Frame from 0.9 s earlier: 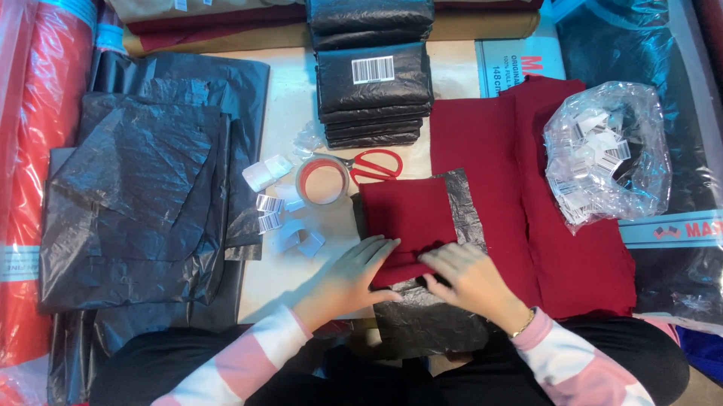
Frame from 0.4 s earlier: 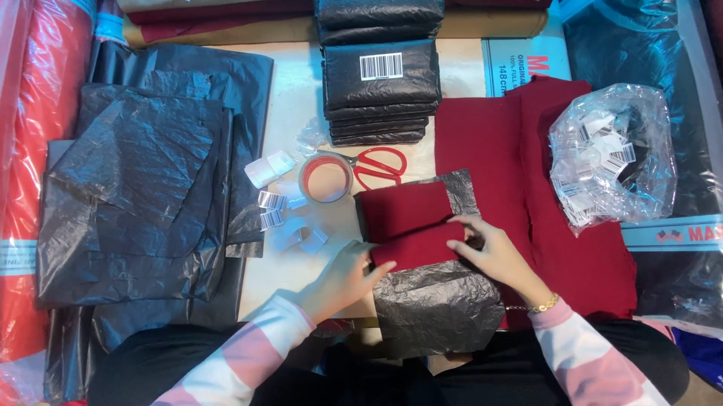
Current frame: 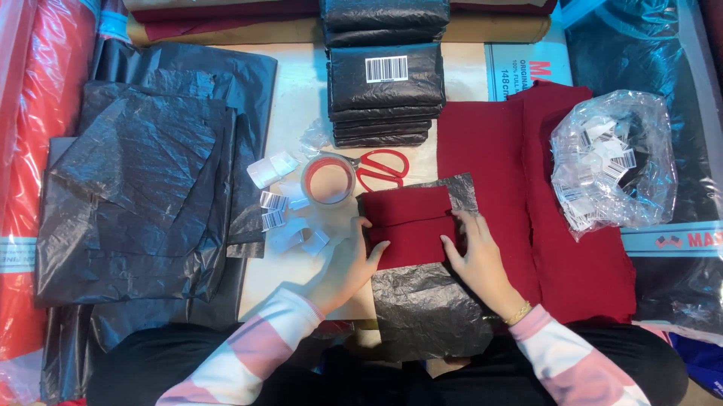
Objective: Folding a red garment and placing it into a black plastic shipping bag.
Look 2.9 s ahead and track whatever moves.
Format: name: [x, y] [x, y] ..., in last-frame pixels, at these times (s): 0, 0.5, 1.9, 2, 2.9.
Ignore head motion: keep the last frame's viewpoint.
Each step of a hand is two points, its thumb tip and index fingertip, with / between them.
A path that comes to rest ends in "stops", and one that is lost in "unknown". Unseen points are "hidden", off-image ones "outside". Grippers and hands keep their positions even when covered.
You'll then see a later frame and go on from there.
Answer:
folded red garment: [410, 228] [409, 226] [444, 240] [437, 249] [426, 256]
crinkled black plastic bag: [427, 274] [425, 273] [427, 255] [422, 256] [421, 258]
left hand: [387, 243]/[369, 228] [401, 293]/[379, 312] [400, 268]/[406, 237] [391, 268]/[400, 236] [383, 236]/[387, 211]
right hand: [445, 238]/[453, 213] [420, 253]/[415, 241] [457, 238]/[454, 217] [444, 242]/[440, 229] [427, 256]/[439, 222]

